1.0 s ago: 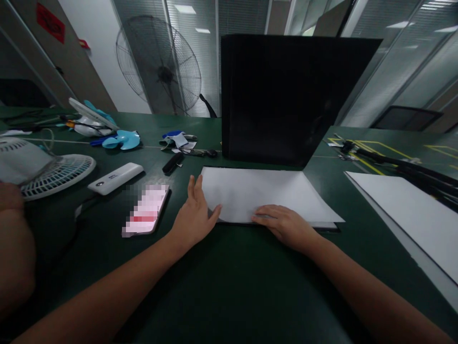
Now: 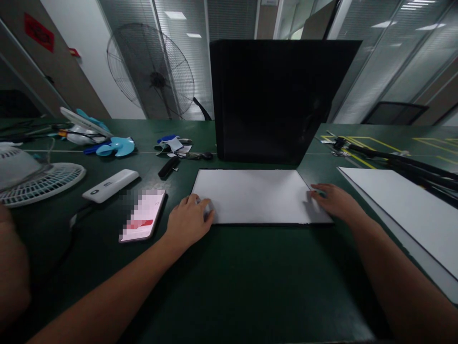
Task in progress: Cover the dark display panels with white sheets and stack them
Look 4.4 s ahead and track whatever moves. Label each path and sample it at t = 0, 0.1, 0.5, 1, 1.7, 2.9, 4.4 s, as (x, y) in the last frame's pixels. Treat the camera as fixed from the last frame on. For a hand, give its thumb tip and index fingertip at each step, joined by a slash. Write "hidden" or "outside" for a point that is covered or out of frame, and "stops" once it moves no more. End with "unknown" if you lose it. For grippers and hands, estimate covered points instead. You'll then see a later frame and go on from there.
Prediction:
opaque white sheet: (408, 208) (408, 208) (410, 205) (414, 208) (280, 193) (258, 196) (258, 196)
translucent white sheet: (411, 244) (411, 244) (411, 244) (411, 244) (411, 244) hidden (262, 196)
left hand: (213, 211)/(210, 203) (213, 211)/(210, 202) (220, 214)/(212, 195) (221, 215)/(212, 195) (211, 198)/(195, 186) (206, 207)/(201, 196) (207, 205)/(205, 193)
right hand: (315, 191)/(316, 186) (328, 187)/(333, 183) (366, 198)/(377, 200) (370, 194)/(379, 197) (271, 218)/(262, 214) unknown

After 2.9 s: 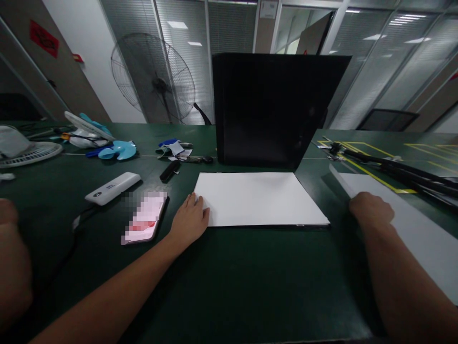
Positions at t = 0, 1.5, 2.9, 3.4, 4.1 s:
left hand: (207, 210)/(201, 199) (208, 208)/(206, 197) (229, 215)/(235, 211) (226, 215)/(234, 212) (229, 218)/(232, 215)

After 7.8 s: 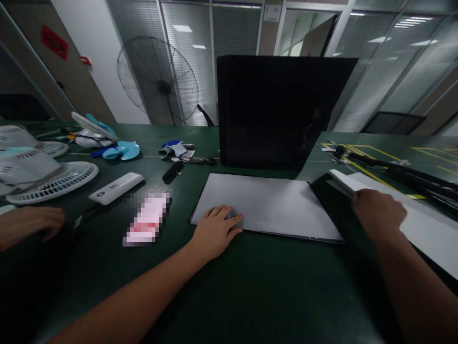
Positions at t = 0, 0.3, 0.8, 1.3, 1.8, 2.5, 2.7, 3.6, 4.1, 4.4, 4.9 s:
opaque white sheet: hidden (346, 227) (333, 223) (276, 204) (268, 203) (263, 200) stops
translucent white sheet: hidden hidden hidden hidden hidden (422, 224) (426, 225) (270, 200) (263, 200) (263, 200) hidden
translucent white sheet: hidden (399, 210) (399, 210) (399, 210) (399, 210) (399, 210) (399, 210) (399, 210) (425, 223) (431, 232) (303, 213)
left hand: (240, 229)/(242, 216) (239, 230)/(240, 215) (239, 230)/(238, 212) (238, 229)/(227, 202) (223, 213)/(211, 198) (220, 215)/(211, 205) (220, 215)/(212, 205) (217, 211)/(211, 199) (217, 210)/(211, 201) (216, 212)/(210, 202) (221, 210)/(208, 196)

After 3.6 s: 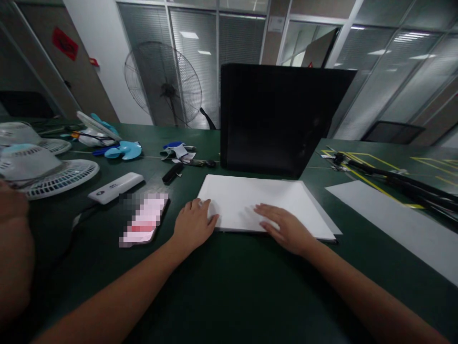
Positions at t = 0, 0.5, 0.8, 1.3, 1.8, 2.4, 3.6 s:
translucent white sheet: (401, 220) (422, 233) (428, 243) (300, 218) (271, 208) (258, 200) (254, 199)
left hand: (215, 214)/(210, 202) (215, 213)/(210, 204) (214, 214)/(209, 204) (219, 213)/(206, 199) (215, 215)/(210, 207) (221, 219)/(212, 204) (231, 228)/(237, 212)
right hand: (266, 222)/(258, 208) (350, 206)/(359, 208) (357, 199)/(358, 198) (255, 236)/(248, 225) (299, 206)/(306, 207) (286, 219)/(286, 198) (285, 234)/(271, 228)

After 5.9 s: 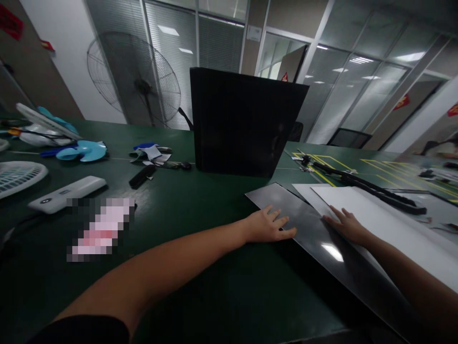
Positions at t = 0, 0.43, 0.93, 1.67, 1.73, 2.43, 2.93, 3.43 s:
dark display panel: (315, 239) (262, 241) (221, 215) (228, 217) (226, 218) (228, 214) stops
translucent sheet with smudge: hidden (337, 208) (293, 217) (234, 216) (232, 217) (228, 213) stops
opaque white sheet: (394, 229) (394, 229) (394, 229) (394, 229) (394, 229) (394, 229) (335, 228) (299, 228)
left hand: (283, 234)/(295, 231) (208, 251)/(224, 241) (197, 241)/(212, 224) (198, 245)/(197, 232) (198, 244)/(197, 231) (197, 244)/(199, 232) (196, 244)/(199, 233) (197, 243)/(201, 230)

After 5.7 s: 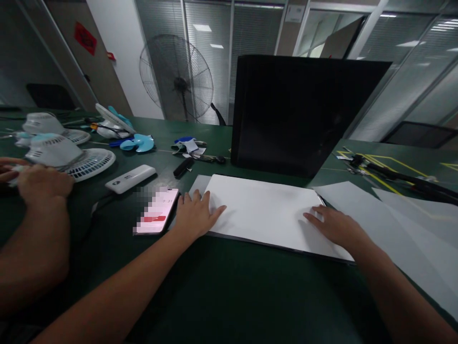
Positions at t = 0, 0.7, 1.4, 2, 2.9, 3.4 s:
opaque white sheet: (268, 210) (271, 214) (265, 211) (278, 212) stops
translucent white sheet: (376, 222) (376, 222) (376, 222) (398, 235) (373, 236) (297, 212)
left hand: (225, 207)/(209, 193) (224, 203)/(216, 190) (224, 210)/(221, 193) (230, 217)/(229, 202) (235, 221)/(234, 199) (229, 220)/(233, 205)
right hand: (305, 214)/(311, 210) (307, 211)/(316, 205) (299, 214)/(308, 203) (324, 207)/(330, 199) (301, 221)/(293, 216) (309, 210)/(311, 199)

